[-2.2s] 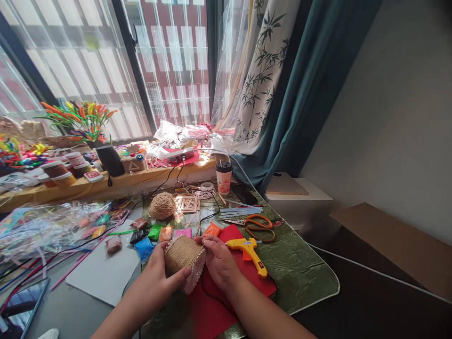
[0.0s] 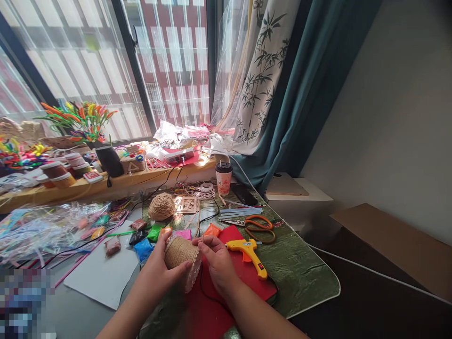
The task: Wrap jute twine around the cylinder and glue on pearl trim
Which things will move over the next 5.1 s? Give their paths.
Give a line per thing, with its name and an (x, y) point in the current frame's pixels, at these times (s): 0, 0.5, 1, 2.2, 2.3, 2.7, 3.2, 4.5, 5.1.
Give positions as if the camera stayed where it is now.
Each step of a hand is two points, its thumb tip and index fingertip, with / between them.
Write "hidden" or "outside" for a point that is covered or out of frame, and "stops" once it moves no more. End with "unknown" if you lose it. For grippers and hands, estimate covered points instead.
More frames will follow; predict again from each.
left hand: (186, 258)/(171, 231) (187, 264)/(171, 239) (189, 266)/(170, 240) (188, 271)/(172, 247) (186, 269)/(172, 246) (191, 254)/(177, 232) (183, 270)/(172, 244) (187, 281)/(172, 245) (191, 262)/(177, 238)

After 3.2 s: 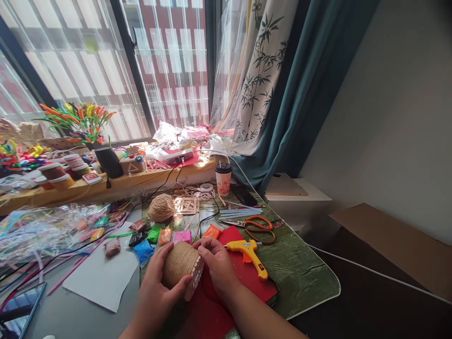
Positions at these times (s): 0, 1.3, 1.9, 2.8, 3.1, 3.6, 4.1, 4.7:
twine-wrapped cylinder with pearl trim: (183, 268) (187, 263) (188, 260) (186, 260) (185, 261) (181, 267) (176, 264) (181, 262)
left hand: (184, 271)/(172, 245) (188, 282)/(173, 245) (191, 263)/(178, 239) (195, 268)/(183, 236) (193, 269)/(181, 236) (183, 268)/(169, 243) (183, 273)/(161, 248) (182, 269)/(165, 246)
right hand: (197, 247)/(199, 248) (201, 248)/(204, 245) (198, 247)/(197, 241) (199, 251)/(199, 255) (200, 253)/(202, 249) (199, 245)/(204, 239) stops

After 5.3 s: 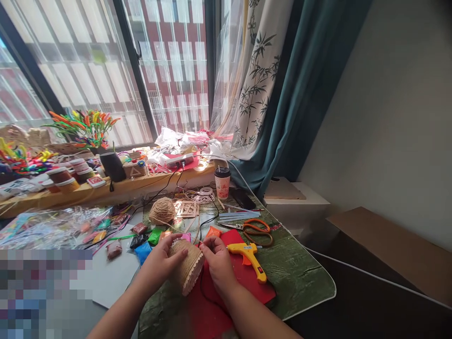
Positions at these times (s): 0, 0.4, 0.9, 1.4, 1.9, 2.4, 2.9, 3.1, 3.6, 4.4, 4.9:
twine-wrapped cylinder with pearl trim: (186, 265) (184, 261) (183, 258) (183, 256) (181, 262) (182, 265) (186, 258) (185, 259) (184, 261) (190, 259) (183, 265)
left hand: (187, 248)/(184, 236) (180, 254)/(176, 235) (179, 259)/(176, 236) (191, 259)/(174, 233) (183, 270)/(165, 242) (176, 262)/(167, 245) (169, 245)/(170, 239) (167, 249)/(169, 246) (166, 250)/(169, 252) (194, 258)/(189, 233) (180, 265)/(185, 245)

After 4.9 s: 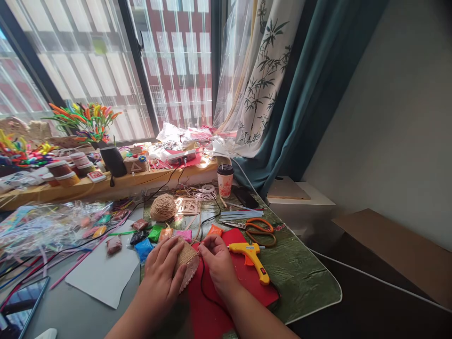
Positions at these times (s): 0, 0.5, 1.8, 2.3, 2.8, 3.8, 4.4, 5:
left hand: (180, 263)/(185, 243) (173, 270)/(177, 253) (184, 258)/(179, 239) (183, 255)/(180, 240) (184, 260)/(178, 238) (185, 260)/(167, 234) (180, 265)/(161, 244) (181, 263)/(168, 237)
right hand: (198, 245)/(204, 244) (190, 255)/(199, 249) (189, 257)/(196, 250) (188, 258)/(195, 252) (189, 258)/(195, 245) (193, 256)/(199, 244) stops

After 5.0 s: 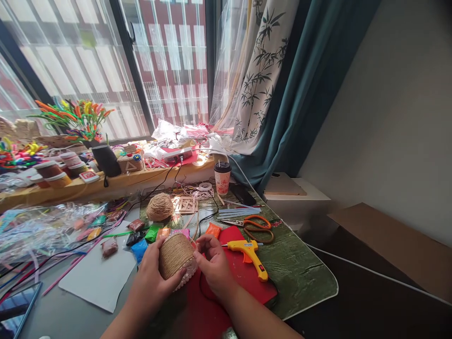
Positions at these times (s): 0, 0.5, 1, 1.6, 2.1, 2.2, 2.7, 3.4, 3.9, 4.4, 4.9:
yellow hot glue gun: (249, 253) (249, 253) (249, 253) (249, 253) (249, 253) (249, 253) (249, 253) (250, 242) (235, 262) (218, 269) (216, 268)
left hand: (179, 263)/(165, 237) (181, 267)/(164, 236) (178, 261)/(160, 234) (181, 262)/(166, 229) (183, 250)/(182, 234) (181, 251)/(182, 235) (178, 250)/(181, 238) stops
right hand: (192, 254)/(197, 244) (193, 256)/(197, 246) (192, 251)/(199, 242) (188, 254)/(195, 246) (187, 255)/(194, 247) (188, 254)/(195, 245) (204, 236)/(209, 232) (253, 258)/(253, 251) (228, 272)/(220, 267) (205, 270)/(208, 290) (202, 270)/(209, 292)

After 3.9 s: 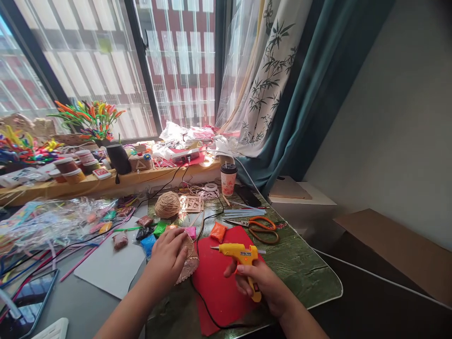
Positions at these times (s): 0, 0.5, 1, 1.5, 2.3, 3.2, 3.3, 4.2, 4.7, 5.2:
yellow hot glue gun: (242, 258) (226, 263) (224, 262) (227, 261) (229, 262) (253, 248) stops
jute twine strand: (199, 235) (199, 235) (199, 235) (199, 235) (199, 235) (199, 235) (199, 235) (198, 243) (194, 249) (195, 246)
right hand: (235, 267)/(227, 263) (214, 263)/(216, 283) (211, 263)/(216, 285) (212, 263)/(219, 282) (216, 264)/(223, 279) (244, 249)/(249, 247) unknown

